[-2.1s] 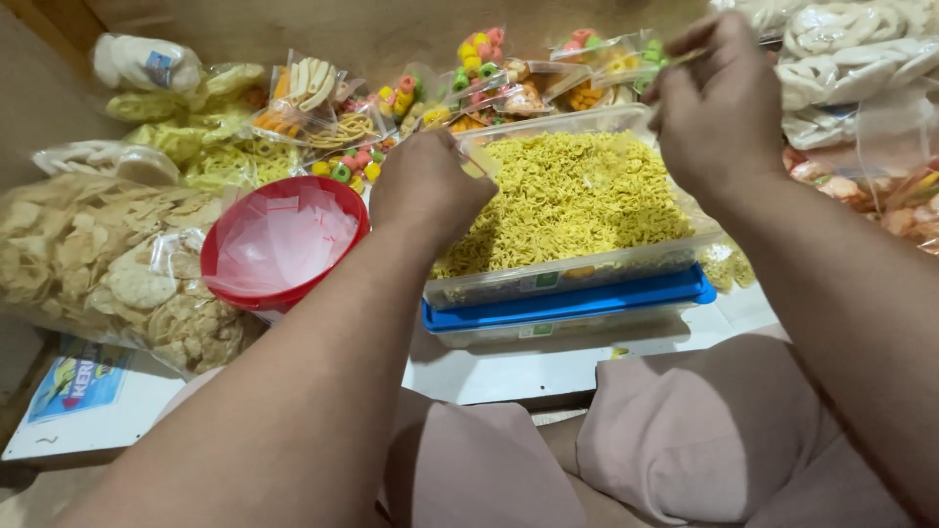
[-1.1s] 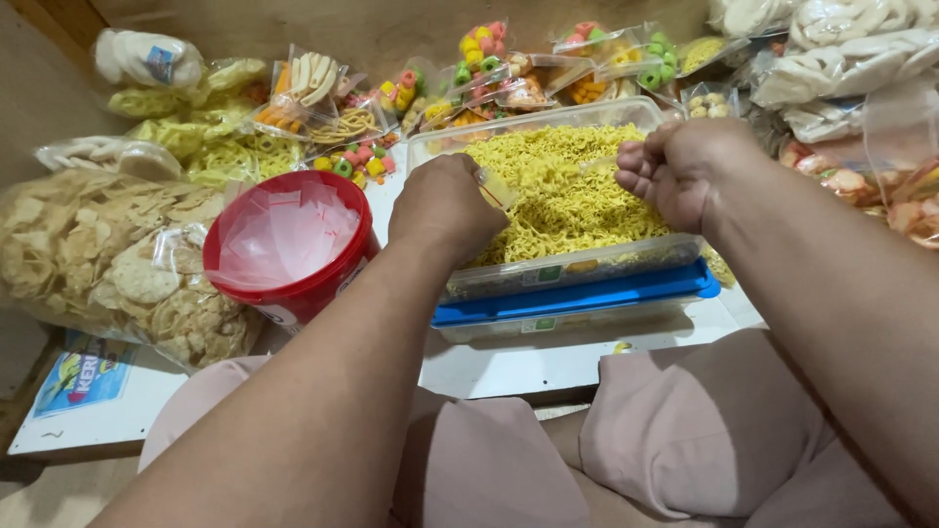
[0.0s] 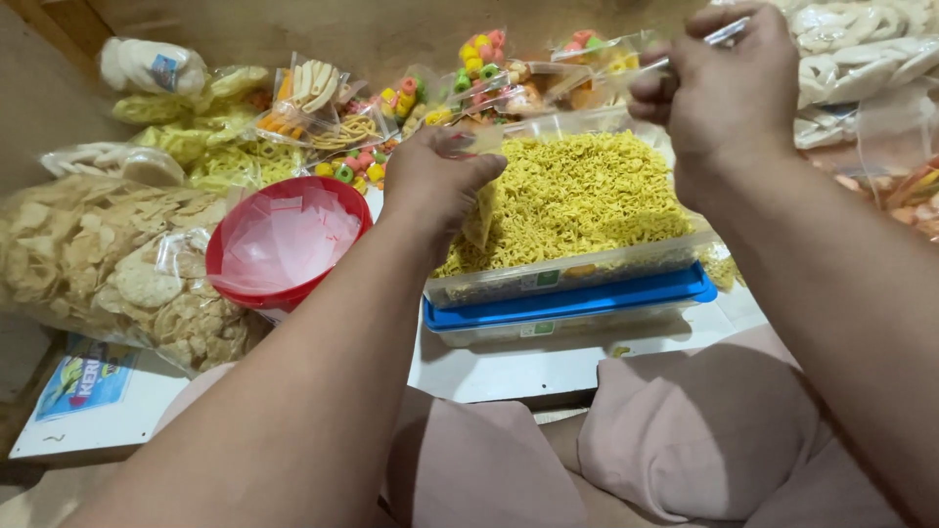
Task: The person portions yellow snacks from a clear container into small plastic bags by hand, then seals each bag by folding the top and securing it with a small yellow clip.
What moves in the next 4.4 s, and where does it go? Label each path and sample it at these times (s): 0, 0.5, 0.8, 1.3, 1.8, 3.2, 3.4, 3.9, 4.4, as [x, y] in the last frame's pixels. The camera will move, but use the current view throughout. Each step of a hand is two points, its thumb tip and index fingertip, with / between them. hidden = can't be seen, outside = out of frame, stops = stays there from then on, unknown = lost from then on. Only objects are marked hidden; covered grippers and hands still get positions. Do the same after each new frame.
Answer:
small zip bag of yellow snacks: [480, 191] [480, 191] [478, 184] [500, 173] [501, 182] [556, 175] [551, 167] [556, 176] [546, 162]
clear plastic spoon: [616, 76] [582, 192] [561, 190] [578, 131] [550, 109] hidden hidden hidden [578, 237]
left hand: [502, 160]/[469, 136] [490, 198]/[474, 172] [480, 206]/[466, 178] [501, 206]/[484, 167] [536, 175]/[474, 134] [534, 149]/[521, 143] [525, 137]/[518, 138] [561, 134]/[552, 136] [505, 115]/[523, 130]
right hand: [678, 53]/[699, 25] [632, 161]/[641, 143] [629, 166]/[638, 152] [656, 108]/[646, 96] [587, 49]/[601, 30] [565, 153]/[561, 139] [582, 117]/[576, 122] [558, 133]/[561, 136] [587, 105]/[583, 120]

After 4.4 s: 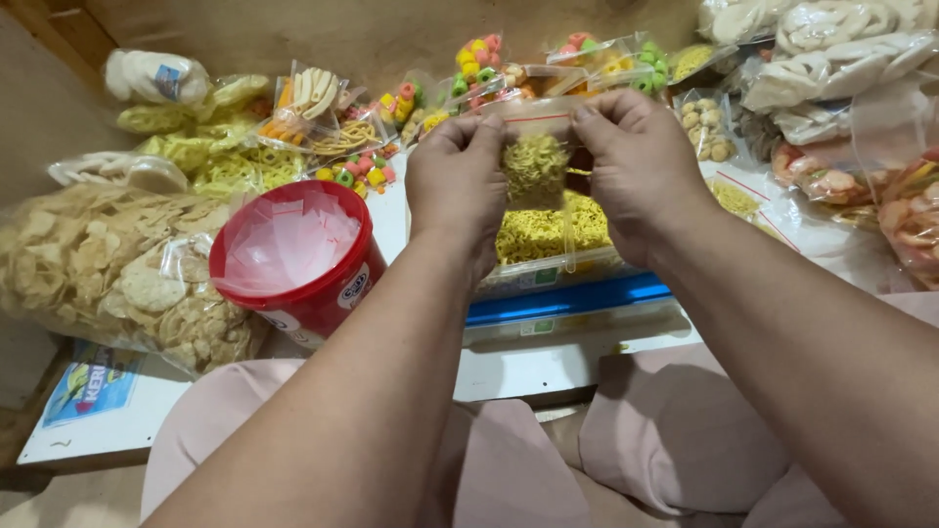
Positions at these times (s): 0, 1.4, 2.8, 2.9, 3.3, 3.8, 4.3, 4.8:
small zip bag of yellow snacks: [536, 161] [533, 182] [522, 188] [521, 185] [540, 179] [514, 177] [539, 186] [639, 148]
left hand: [495, 116]/[512, 131] [530, 124]/[529, 133] [517, 139]/[515, 172] [507, 129]/[520, 169] [525, 163]/[524, 193] [477, 121]/[486, 167] [535, 158]/[506, 169] [334, 188]/[309, 171]
right hand: [575, 105]/[571, 119] [534, 136]/[538, 129] [518, 172]/[536, 184] [524, 179]/[542, 181] [532, 153]/[548, 163] [510, 236]/[507, 139] [537, 166]/[562, 163] [650, 144]/[665, 122]

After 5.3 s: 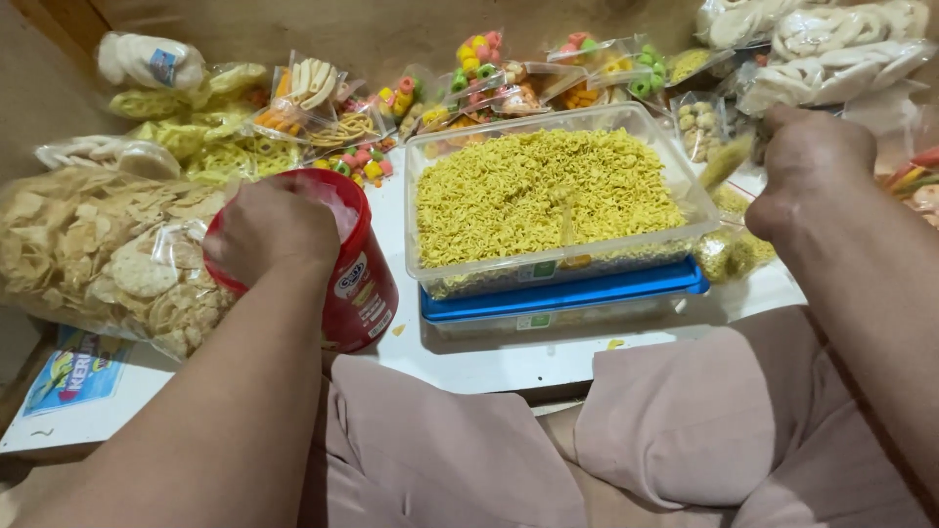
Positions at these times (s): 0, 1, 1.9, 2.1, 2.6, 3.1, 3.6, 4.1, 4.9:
small zip bag of yellow snacks: [729, 158] [747, 245] stops
small clear zip bag with red strip: hidden hidden hidden hidden hidden [296, 184] [270, 149] [374, 135] [535, 186]
left hand: [300, 204]/[309, 190] [464, 168]/[462, 170] [313, 210]/[290, 190] [330, 244]/[317, 240] [331, 238]/[338, 224] [282, 174]/[289, 187] [215, 161]/[225, 144] [366, 140]/[385, 108] [527, 188]/[522, 182]
right hand: [761, 139]/[750, 116] [582, 262]/[546, 242] [569, 261]/[543, 241] [569, 264]/[544, 242] [571, 266]/[545, 242] [568, 264]/[544, 240] [562, 262]/[543, 237] [602, 177]/[575, 163] [564, 179]/[556, 146]

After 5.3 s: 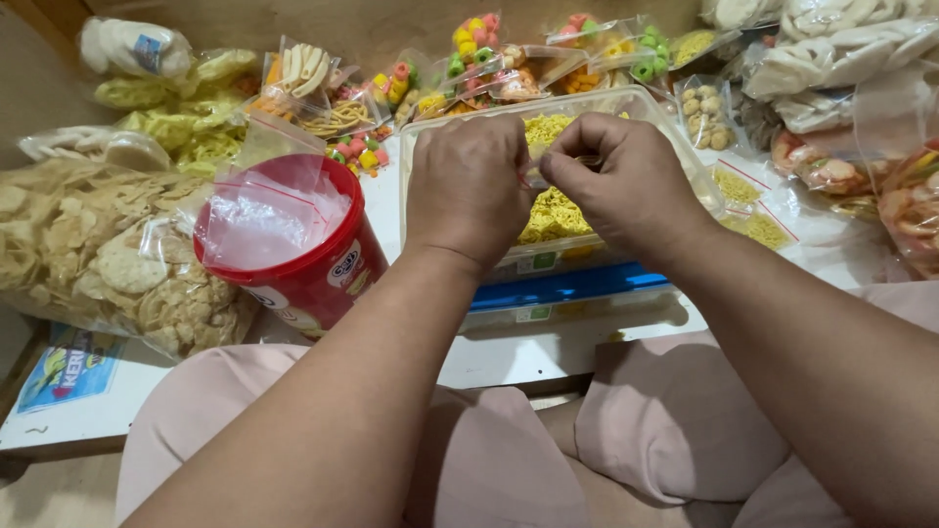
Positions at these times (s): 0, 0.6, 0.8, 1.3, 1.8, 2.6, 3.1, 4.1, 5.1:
clear plastic spoon: hidden hidden [634, 89] [573, 188] [566, 174] [545, 114] [537, 109] [563, 180] [544, 125]
small clear zip bag with red strip: [534, 176] [514, 184] [496, 195] [482, 207] [491, 197] [492, 159] [506, 133] [468, 166] [514, 142]
left hand: [528, 178]/[513, 175] [534, 209]/[506, 165] [514, 216]/[486, 176] [475, 230]/[469, 181] [484, 216]/[467, 185] [515, 184]/[469, 152] [527, 165]/[495, 131] [478, 188]/[455, 156] [544, 169]/[509, 135]
right hand: [541, 156]/[538, 160] [592, 165]/[572, 136] [683, 66]/[668, 63] [616, 138]/[614, 146] [643, 136]/[630, 140] [592, 46]/[586, 72] [560, 78]/[553, 68] [629, 149]/[625, 151] [596, 73]/[602, 58]

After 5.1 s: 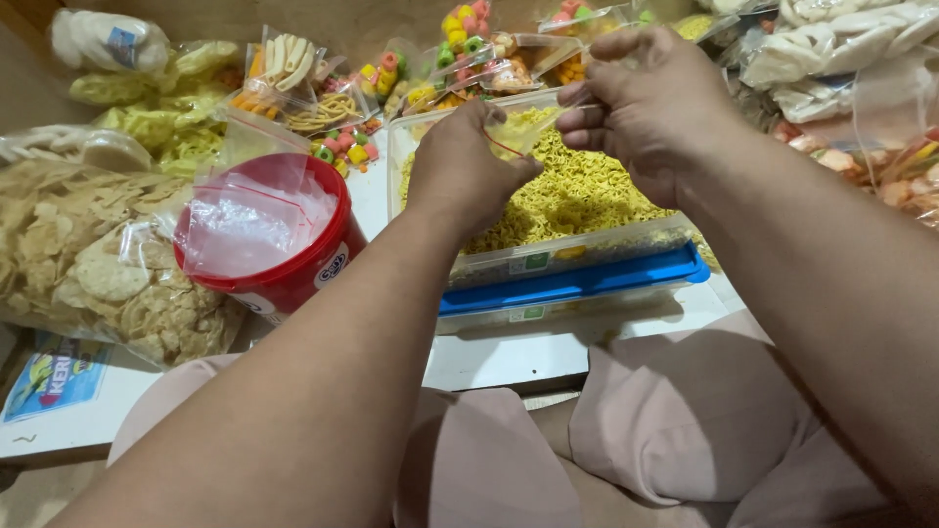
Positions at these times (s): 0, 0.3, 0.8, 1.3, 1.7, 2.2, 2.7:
clear plastic spoon: [540, 120] [521, 119] [586, 61] [574, 180] [576, 179] [577, 150] [553, 113]
small clear zip bag with red strip: [509, 138] [494, 133] [459, 137] [457, 151] [464, 154] [470, 162] [495, 144]
left hand: [541, 166]/[504, 131] [524, 160]/[484, 129] [487, 149]/[447, 125] [472, 176]/[440, 139] [473, 177]/[444, 131] [480, 186]/[452, 148] [508, 175]/[479, 140]
right hand: [594, 66]/[600, 49] [544, 85]/[548, 74] outside/[660, 23] [621, 138]/[622, 130] [642, 137]/[641, 127] [655, 112]/[644, 105] [616, 86]/[596, 64]

